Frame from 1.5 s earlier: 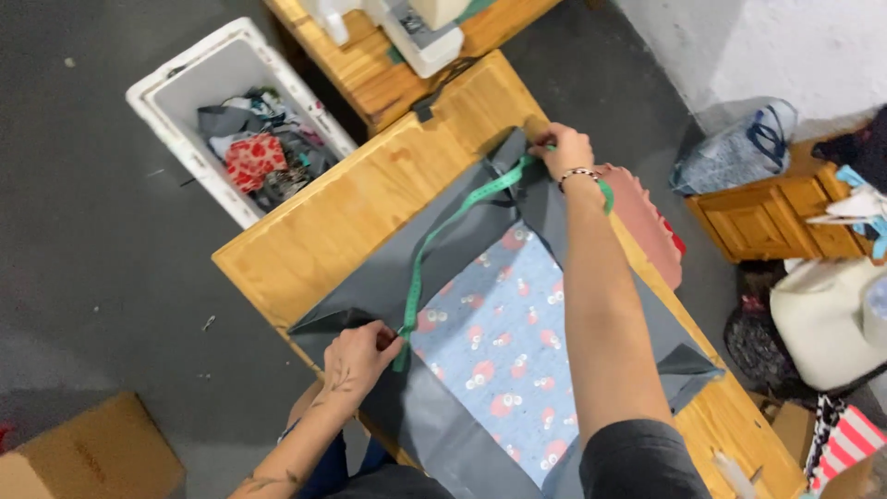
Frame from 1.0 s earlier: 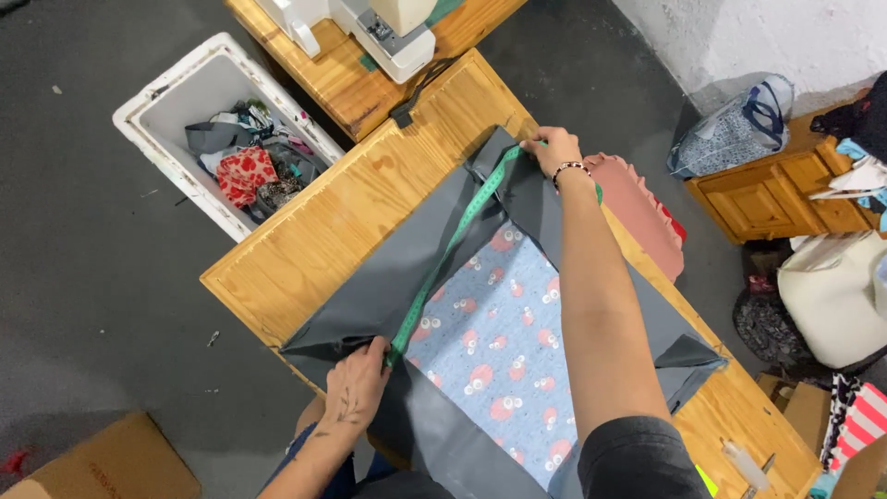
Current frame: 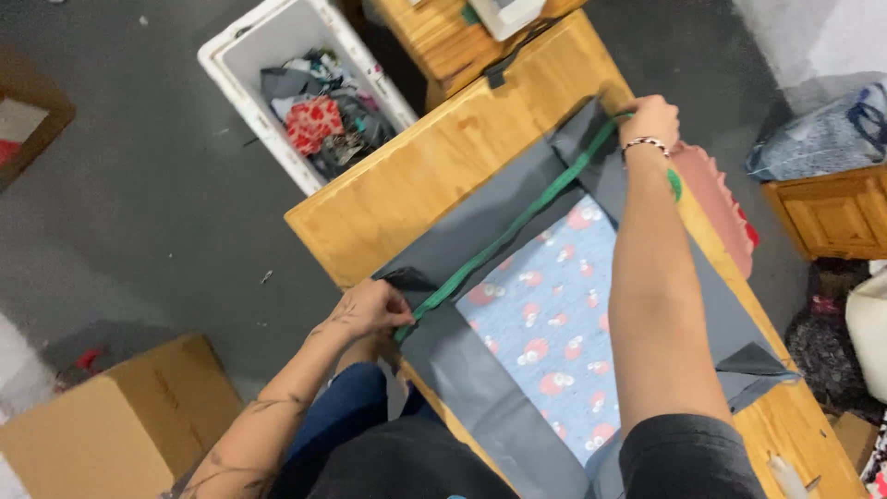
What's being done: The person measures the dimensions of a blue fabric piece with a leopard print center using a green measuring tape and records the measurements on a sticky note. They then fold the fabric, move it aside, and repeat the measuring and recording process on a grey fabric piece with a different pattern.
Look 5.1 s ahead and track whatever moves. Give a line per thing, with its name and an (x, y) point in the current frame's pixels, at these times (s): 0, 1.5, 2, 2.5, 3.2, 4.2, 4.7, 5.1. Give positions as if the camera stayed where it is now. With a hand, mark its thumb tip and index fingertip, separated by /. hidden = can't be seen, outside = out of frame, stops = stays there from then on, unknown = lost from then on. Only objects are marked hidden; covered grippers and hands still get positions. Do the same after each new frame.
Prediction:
green measuring tape: (520, 225) (600, 337) stops
left hand: (414, 322)/(409, 321) outside outside outside outside outside stops
right hand: (623, 120)/(619, 111) outside (721, 494)/outside (729, 493)/(739, 496) (734, 497)/outside stops

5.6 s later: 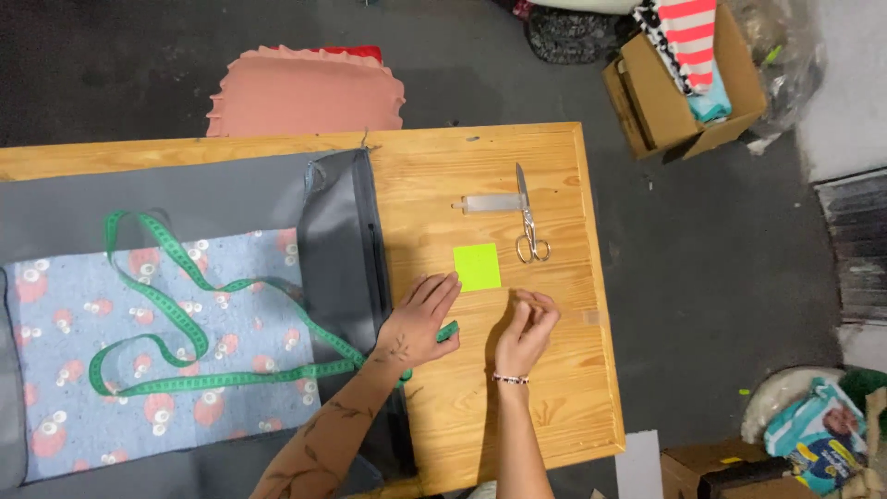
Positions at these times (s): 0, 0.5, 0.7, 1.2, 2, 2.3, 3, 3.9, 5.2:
grey fabric piece with blue patterned center: (164, 349) (164, 349) (164, 349) (164, 349) (177, 344) (157, 364) (235, 338) outside outside
green measuring tape: (198, 322) (216, 324) (240, 312) (258, 341) (478, 346) (478, 346) (478, 346) (478, 346) hidden
pen: (534, 301) (505, 296) (505, 296) (505, 296) hidden hidden hidden hidden hidden
left hand: (456, 331)/(462, 286) (291, 342)/(274, 311) (214, 346)/(148, 309) (243, 442)/(260, 393) outside outside (297, 475)/(298, 416) outside unknown
right hand: (525, 299)/(533, 293) (419, 354)/(432, 331) (358, 377)/(366, 335) (293, 375)/(287, 354) (384, 380)/(410, 390) (381, 376)/(416, 366) (325, 419)/(363, 387) (131, 489)/(153, 478) outside

